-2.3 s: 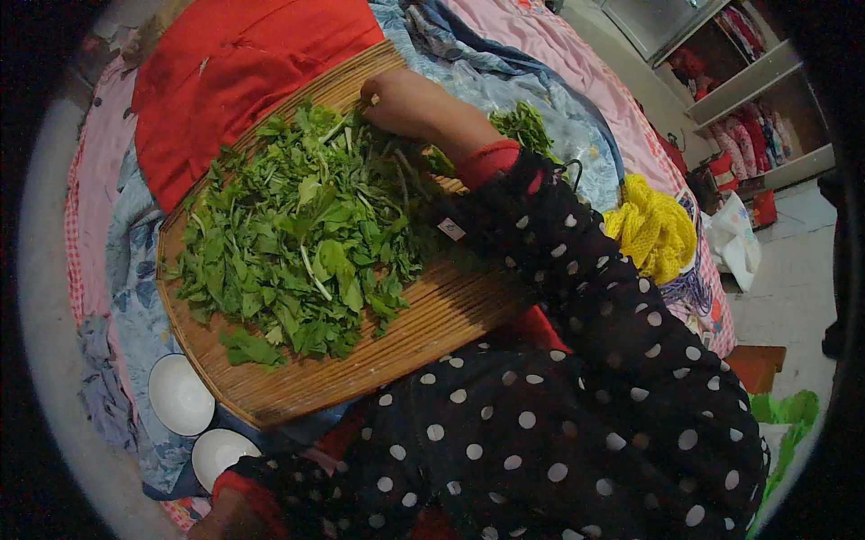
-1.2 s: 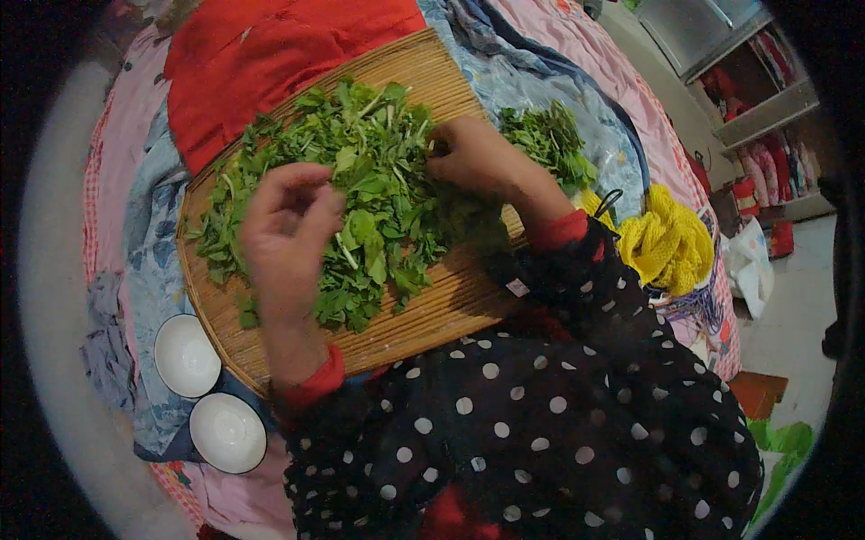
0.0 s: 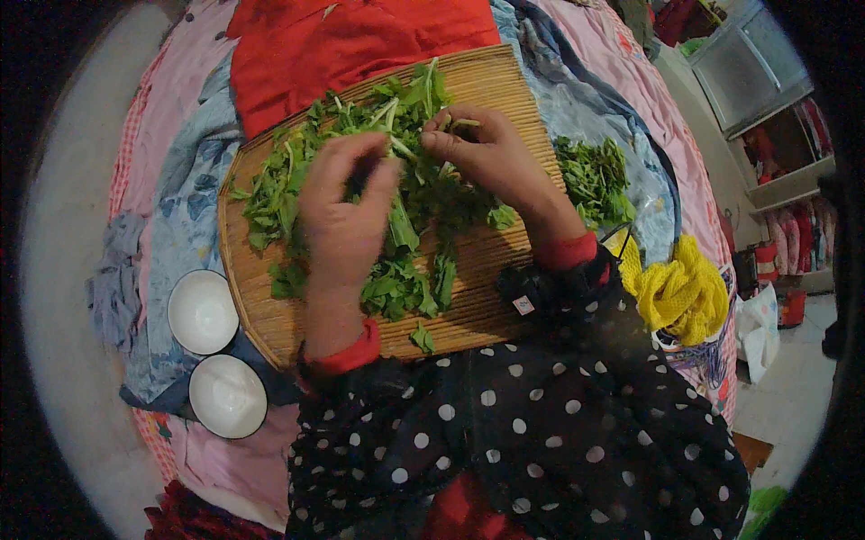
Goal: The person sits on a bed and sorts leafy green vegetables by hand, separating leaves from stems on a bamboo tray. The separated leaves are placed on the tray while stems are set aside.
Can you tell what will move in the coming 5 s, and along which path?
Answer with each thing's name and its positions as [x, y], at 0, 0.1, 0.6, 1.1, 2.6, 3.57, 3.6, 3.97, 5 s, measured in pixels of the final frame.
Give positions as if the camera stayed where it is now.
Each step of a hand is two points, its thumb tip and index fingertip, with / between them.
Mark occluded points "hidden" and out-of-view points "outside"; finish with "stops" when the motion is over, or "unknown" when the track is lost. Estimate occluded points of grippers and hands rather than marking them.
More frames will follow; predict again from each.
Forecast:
bunch of leafy green stems: [457, 186] [456, 188] [466, 168] [489, 161] [472, 174] [448, 201] [449, 202] [465, 178] [474, 178]
left hand: [388, 166]/[374, 138] [419, 171]/[410, 150] [446, 180]/[428, 162] [412, 176]/[405, 168] [383, 174]/[368, 157] [399, 182]/[376, 152] [403, 183]/[379, 150] [428, 197]/[424, 171] [365, 162]/[318, 152]
right hand: [426, 137]/[425, 138] [427, 141]/[424, 141] [493, 90]/[473, 111] [541, 87]/[517, 103] [466, 131]/[452, 121] [410, 175]/[403, 163] [412, 174]/[405, 165] [479, 119]/[472, 116] [505, 110]/[488, 114]

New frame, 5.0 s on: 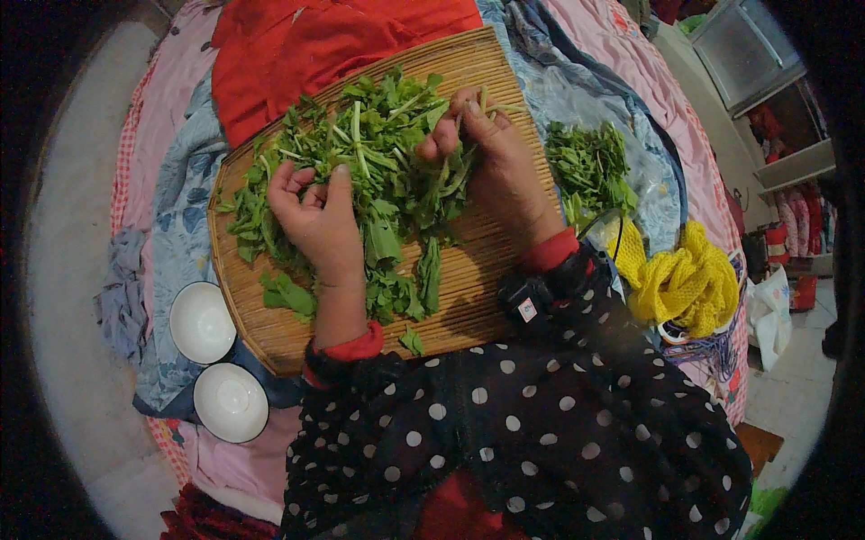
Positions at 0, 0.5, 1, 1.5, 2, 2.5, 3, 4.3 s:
bunch of leafy green stems: [446, 178] [437, 200] [431, 203] [424, 190] [443, 167] [462, 153] [453, 159] [468, 167]
left hand: [339, 168]/[293, 161] [354, 182]/[329, 162] [381, 190]/[349, 154] [381, 195]/[376, 173] [379, 189]/[366, 159] [366, 191]/[352, 172] [350, 192]/[337, 178] [378, 194]/[373, 178]
right hand: [474, 101]/[457, 108] [413, 156]/[419, 154] [407, 169]/[410, 165] [403, 176]/[399, 156] [469, 134]/[441, 123] [514, 102]/[485, 106] [489, 97]/[450, 100] [521, 106]/[487, 100]

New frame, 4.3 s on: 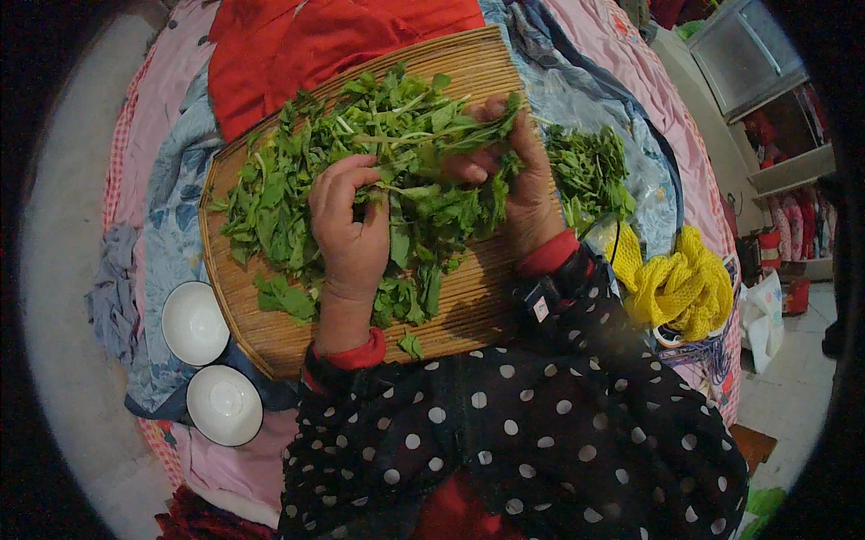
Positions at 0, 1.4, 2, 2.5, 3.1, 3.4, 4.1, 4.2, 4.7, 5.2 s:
bunch of leafy green stems: [473, 169] [449, 181] [464, 170] [456, 189] [434, 200] [431, 200] stops
right hand: [529, 109]/[494, 101] [461, 130]/[445, 117] [508, 100]/[467, 103] [465, 125]/[469, 123] [411, 184]/[399, 157] [413, 184]/[409, 162] [413, 184]/[411, 160] stops

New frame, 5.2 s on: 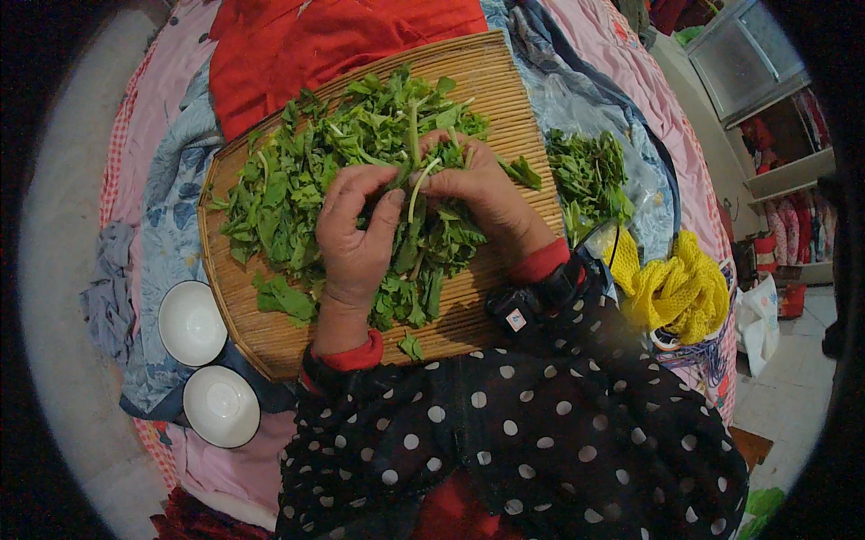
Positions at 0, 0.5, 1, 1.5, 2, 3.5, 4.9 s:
bunch of leafy green stems: [430, 202] [442, 196] [446, 195] [442, 199] [440, 201] [431, 200] [430, 201]
left hand: [394, 190]/[386, 179] [388, 189]/[383, 184] [377, 194]/[368, 180] [369, 187]/[355, 179] [366, 193]/[351, 183] [401, 202]/[386, 188] [394, 201]/[377, 195]
right hand: [423, 185]/[417, 157] [444, 157]/[434, 134] [456, 149]/[445, 143] [447, 156]/[438, 153] [436, 166]/[430, 155] [420, 182]/[403, 149] [419, 192]/[400, 161]

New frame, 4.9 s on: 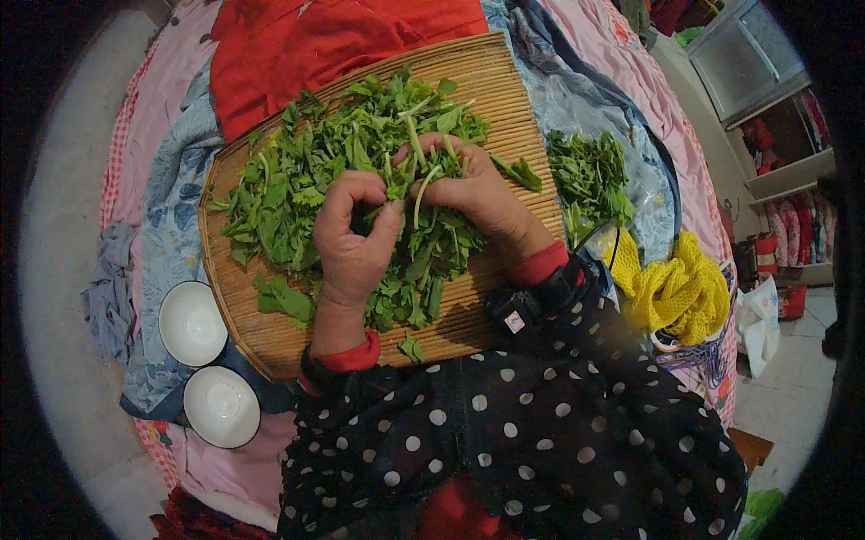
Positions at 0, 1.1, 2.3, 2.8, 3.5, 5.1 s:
right hand: [419, 193]/[401, 163] [417, 195]/[400, 165] [430, 178]/[418, 151] [439, 173]/[426, 146] [443, 163]/[432, 138] [439, 157]/[429, 133]

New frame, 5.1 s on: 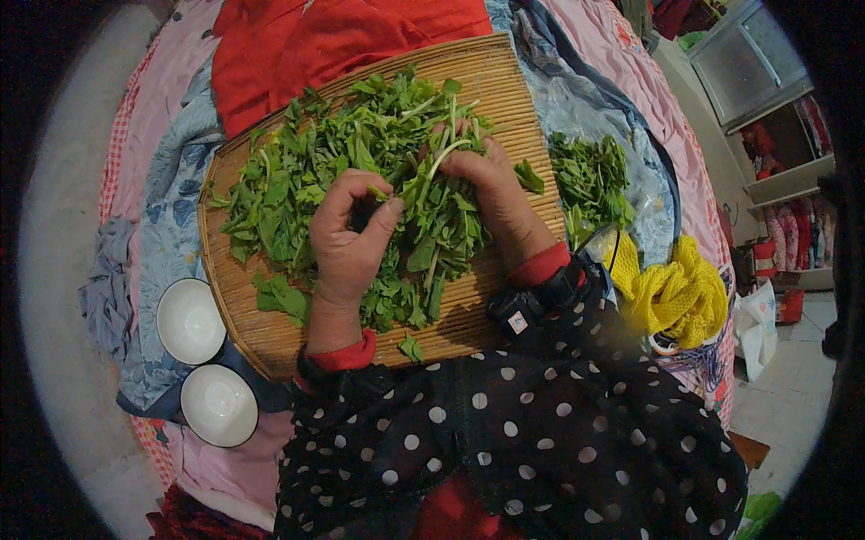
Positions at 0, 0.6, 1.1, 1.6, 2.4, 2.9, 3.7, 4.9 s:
long pale green leaf with stem: hidden hidden hidden [356, 147] [356, 147] [349, 160] [382, 146] [402, 167]
left hand: [396, 199]/[386, 191] [397, 199]/[381, 184] [395, 199]/[376, 184] [395, 204]/[384, 195] [377, 192]/[372, 170] [359, 190]/[346, 172] [366, 193]/[345, 175] [383, 192]/[375, 183]
right hand: [443, 158]/[433, 133] [437, 165]/[429, 140] [434, 165]/[430, 143] [409, 212]/[401, 176] [464, 166]/[449, 148] [461, 169]/[452, 157] [420, 198]/[413, 171] [429, 176]/[423, 146]

